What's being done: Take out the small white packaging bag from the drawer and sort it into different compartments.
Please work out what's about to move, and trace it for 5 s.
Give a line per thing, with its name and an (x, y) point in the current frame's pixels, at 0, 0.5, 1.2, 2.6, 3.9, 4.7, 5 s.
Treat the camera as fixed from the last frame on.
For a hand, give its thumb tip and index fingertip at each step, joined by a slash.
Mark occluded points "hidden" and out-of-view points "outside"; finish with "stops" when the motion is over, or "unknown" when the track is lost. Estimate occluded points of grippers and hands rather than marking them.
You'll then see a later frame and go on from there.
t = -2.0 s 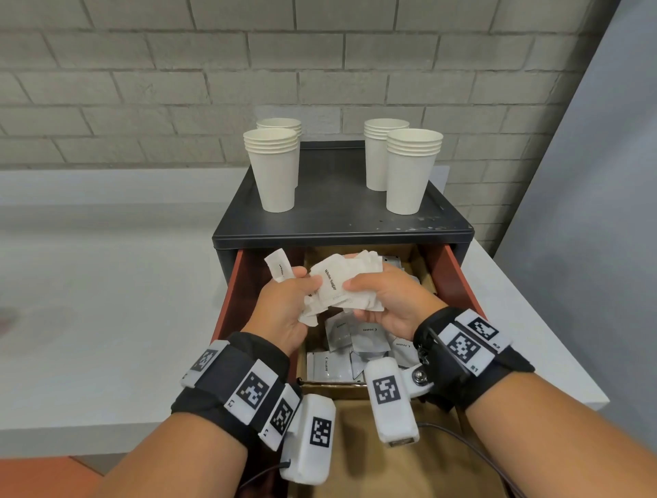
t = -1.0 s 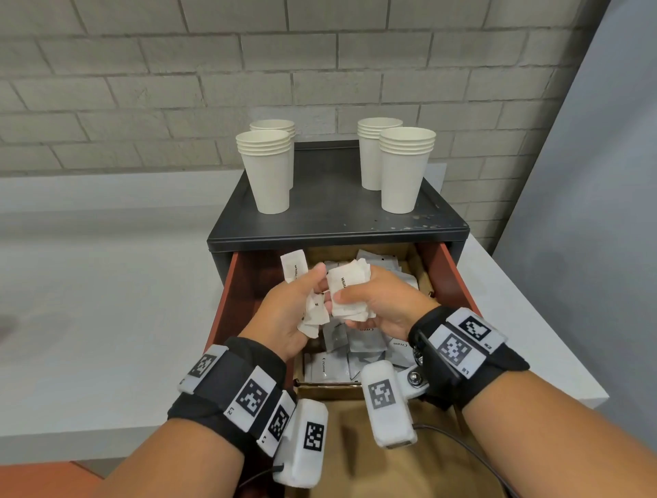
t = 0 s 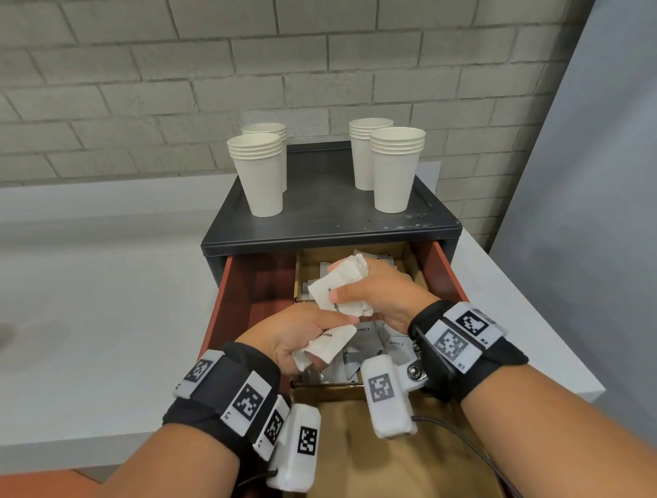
bunch of white sugar packets: (341, 291) (347, 283) (343, 286) (343, 286) (325, 487) (326, 460) (326, 459)
left hand: (356, 319)/(356, 321) (341, 290)/(349, 297) (324, 290)/(319, 266) (332, 302)/(329, 274) (313, 470)/(320, 405) (300, 443)/(303, 385) (303, 456)/(294, 414)
right hand: (325, 298)/(325, 273) (331, 288)/(334, 266) (345, 277)/(348, 260) (326, 287)/(327, 276) (328, 472)/(312, 448) (349, 408)/(352, 405) (353, 458)/(361, 455)

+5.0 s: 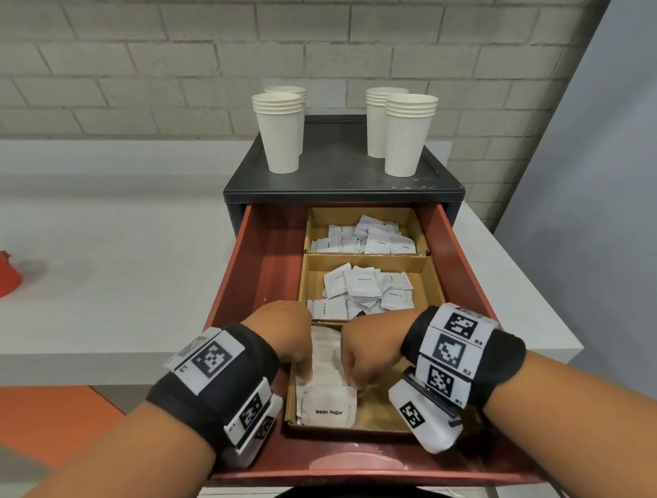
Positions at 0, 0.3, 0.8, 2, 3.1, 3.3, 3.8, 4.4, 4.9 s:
left hand: (307, 375)/(300, 345) (298, 386)/(302, 349) (303, 391)/(304, 350) (301, 380)/(299, 368) (299, 343)/(301, 340) (298, 322)/(304, 328) (295, 321)/(304, 329) (298, 315)/(302, 327) (304, 272)/(306, 274)
right hand: (350, 380)/(357, 381) (362, 374)/(365, 376) (358, 381)/(356, 396) (354, 393)/(322, 395) (359, 357)/(361, 362) (356, 355)/(352, 354) (359, 367)/(358, 367) (363, 344)/(357, 344) (347, 282)/(339, 275)

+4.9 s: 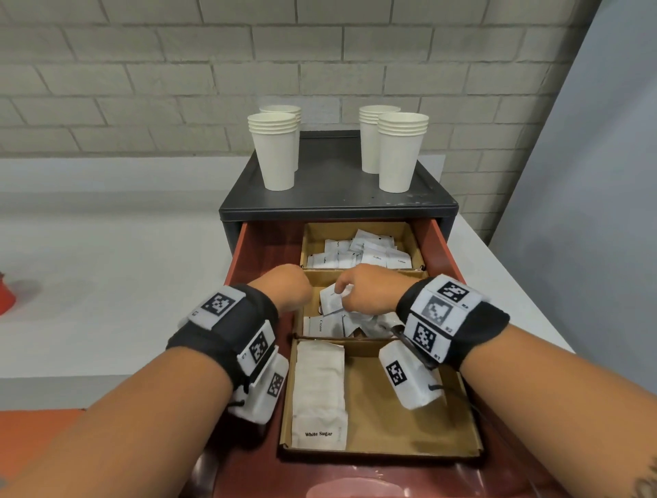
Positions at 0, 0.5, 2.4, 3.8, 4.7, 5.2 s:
bunch of glossy white coffee packets: (357, 254) (357, 254) (381, 268) (339, 241) (347, 245) (330, 233)
left hand: (300, 289)/(302, 290) (310, 269)/(310, 270) (311, 258)/(311, 252) (330, 201)/(359, 231) (355, 245)/(367, 228) (333, 234)/(330, 214)
right hand: (343, 298)/(335, 292) (336, 287)/(329, 282) (377, 258)/(379, 255) (329, 253)/(323, 241) (323, 260)/(335, 213) (382, 299)/(387, 312)

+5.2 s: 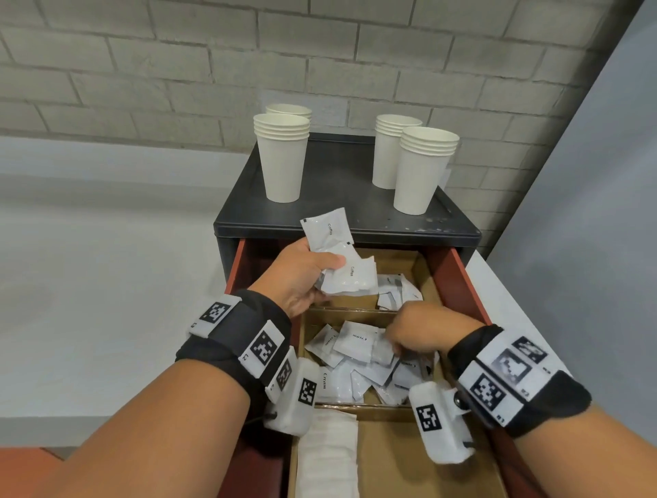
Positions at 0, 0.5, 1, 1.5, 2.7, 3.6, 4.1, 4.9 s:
bunch of glossy white coffee packets: (340, 257) (343, 263) (350, 272) (353, 273) (357, 289) (348, 272) (354, 266) (361, 260)
left hand: (345, 260)/(342, 235) (344, 266)/(340, 241) (350, 281)/(353, 257) (353, 288)/(359, 268) (363, 298)/(377, 280) (342, 254)/(350, 251) (345, 262)/(351, 250) (330, 259)/(321, 247)
right hand: (394, 335)/(399, 351) (393, 260)/(379, 253) (378, 258)/(386, 207) (388, 235)/(380, 229) (355, 262)/(370, 249) (355, 269)/(343, 256) (365, 258)/(358, 244) (384, 249)/(382, 241)

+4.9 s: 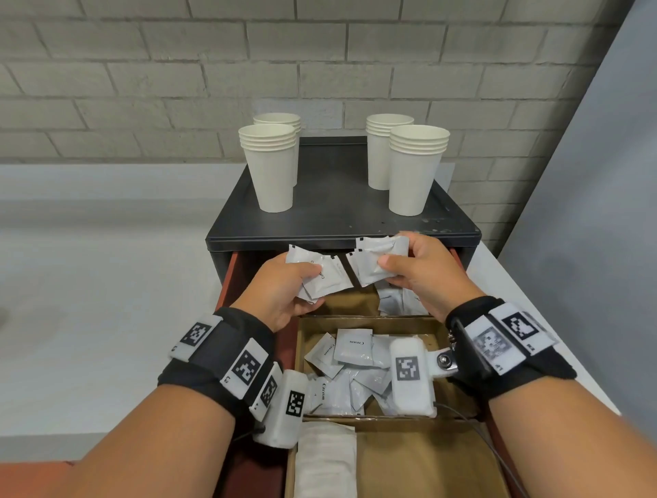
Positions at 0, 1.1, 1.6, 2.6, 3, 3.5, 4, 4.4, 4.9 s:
bunch of glossy white coffee packets: (354, 267) (347, 274) (353, 287) (345, 275) (338, 272) (355, 267) (341, 267) (350, 263) (373, 252)
left hand: (323, 267)/(315, 255) (332, 266)/(332, 263) (345, 270)/(358, 277) (322, 264)/(324, 267) (319, 257)/(326, 261) (324, 258)/(331, 250) (324, 258)/(334, 251) (331, 254)/(342, 257) (316, 243)/(322, 250)
right hand: (377, 255)/(374, 246) (365, 267)/(355, 250) (352, 283)/(347, 259) (357, 266)/(348, 244) (318, 286)/(330, 255) (355, 253)/(361, 238) (329, 275)/(338, 251) (343, 266)/(348, 242) (378, 247)/(389, 226)

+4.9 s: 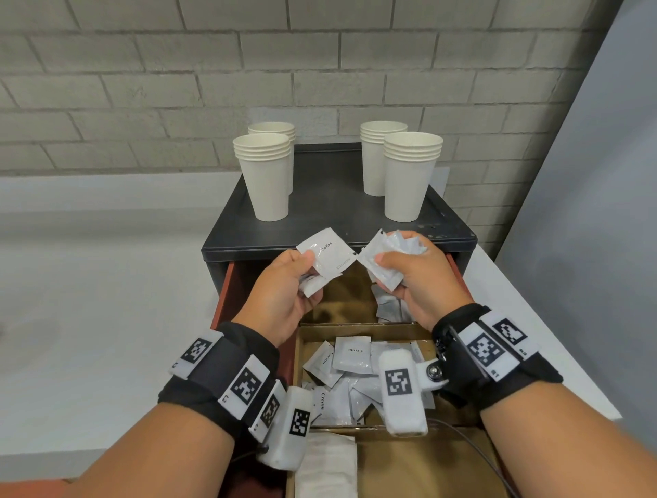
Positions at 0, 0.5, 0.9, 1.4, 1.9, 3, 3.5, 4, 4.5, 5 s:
bunch of glossy white coffee packets: (370, 260) (368, 271) (354, 280) (361, 272) (362, 264) (363, 275) (360, 275) (358, 284) (358, 280) (354, 287)
left hand: (312, 252)/(318, 258) (322, 264)/(321, 268) (341, 288)/(351, 292) (337, 285)/(351, 283) (332, 264)/(329, 248) (326, 267)/(328, 264) (323, 289)/(338, 283) (351, 291)/(331, 299) (351, 286)/(341, 282) (350, 290)/(330, 289)
right hand: (374, 255)/(385, 233) (366, 269)/(374, 248) (332, 259)/(329, 261) (346, 272)/(347, 252) (365, 262)/(372, 240) (353, 276)/(356, 255) (358, 274)/(357, 255) (352, 263)/(352, 259) (346, 266)/(341, 261) (336, 270)/(338, 265)

